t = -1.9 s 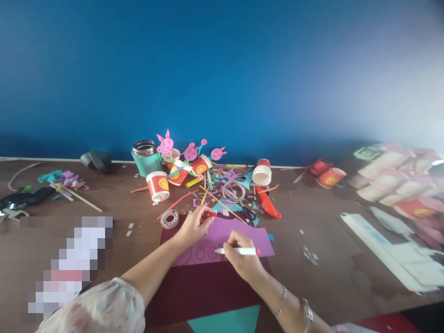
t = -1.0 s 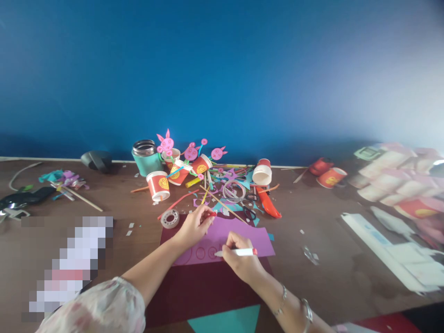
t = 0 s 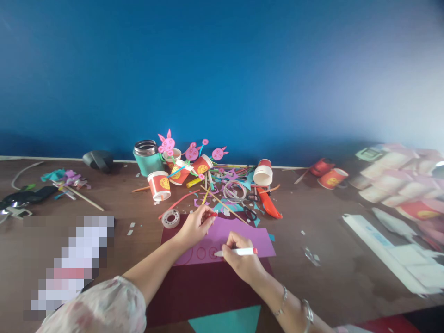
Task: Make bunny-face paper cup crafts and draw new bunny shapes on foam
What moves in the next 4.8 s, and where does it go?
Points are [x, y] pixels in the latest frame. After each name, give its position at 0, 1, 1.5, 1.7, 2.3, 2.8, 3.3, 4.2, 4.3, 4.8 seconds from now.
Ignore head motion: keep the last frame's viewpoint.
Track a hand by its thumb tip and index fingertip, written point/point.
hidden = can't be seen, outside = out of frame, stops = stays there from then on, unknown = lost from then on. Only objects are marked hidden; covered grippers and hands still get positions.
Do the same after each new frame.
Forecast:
white marker with red end: [237, 253] [236, 251] [235, 250] [235, 250] [235, 251] [235, 251] [236, 250] [225, 246] stops
right hand: [225, 246]/[233, 254] [223, 245]/[232, 253] [222, 245]/[231, 253] [222, 246]/[231, 253] [224, 246]/[231, 253] [224, 248]/[231, 253] [225, 244]/[233, 251] [212, 240]/[221, 246] stops

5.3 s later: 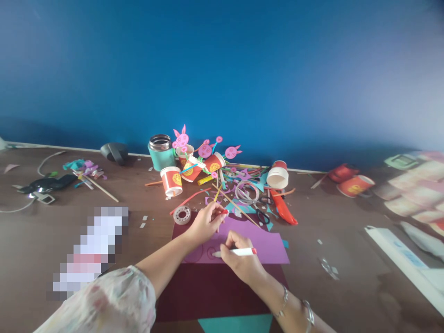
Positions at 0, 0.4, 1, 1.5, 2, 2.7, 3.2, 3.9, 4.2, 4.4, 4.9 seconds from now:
white marker with red end: [235, 253] [237, 251] [237, 251] [236, 253] [236, 251] [236, 252] [235, 251] [234, 250] [234, 250] [234, 250] [249, 227]
small red marker cap: [225, 212] [225, 211] [225, 212] [225, 212] [225, 212] [222, 207] [217, 201] [211, 196] stops
purple foam sheet: [234, 243] [234, 243] [234, 243] [234, 243] [234, 243] [234, 243] [234, 243] [234, 243] [234, 243] [234, 243] [241, 233]
left hand: [226, 215]/[225, 214] [226, 215]/[224, 214] [226, 215]/[224, 213] [226, 214]/[224, 214] [226, 215]/[224, 214] [224, 209]/[220, 209] [221, 204]/[216, 206] [214, 199]/[210, 201] stops
right hand: [222, 246]/[231, 253] [223, 243]/[233, 252] [225, 244]/[234, 251] [223, 247]/[232, 253] [225, 244]/[234, 251] [223, 244]/[233, 253] [222, 243]/[232, 252] [221, 242]/[231, 251] [221, 242]/[230, 251] [221, 243]/[230, 251] [238, 222]/[245, 229]

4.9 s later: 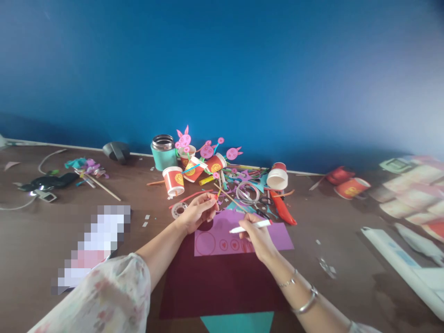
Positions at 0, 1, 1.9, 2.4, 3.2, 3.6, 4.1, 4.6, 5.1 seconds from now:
white marker with red end: [250, 227] [224, 240] [223, 239] [227, 240] [228, 241] [225, 242] [223, 240] [233, 235] [231, 237]
right hand: [239, 222]/[247, 229] [212, 235]/[218, 241] [213, 235]/[219, 241] [215, 235]/[222, 240] [215, 238]/[222, 242] [213, 238]/[219, 243] [211, 237]/[218, 241] [223, 231]/[229, 237] [220, 234]/[227, 239]

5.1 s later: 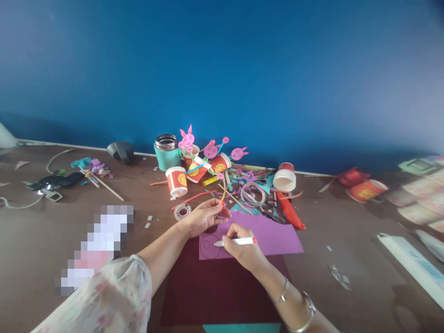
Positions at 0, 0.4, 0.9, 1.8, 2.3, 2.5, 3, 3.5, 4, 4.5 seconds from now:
right hand: [224, 238]/[231, 243] [223, 235]/[231, 241] [228, 235]/[234, 240] [226, 238]/[234, 243] [224, 237]/[231, 244] [224, 234]/[231, 240] [226, 229]/[233, 235] [220, 241]/[227, 247] stops

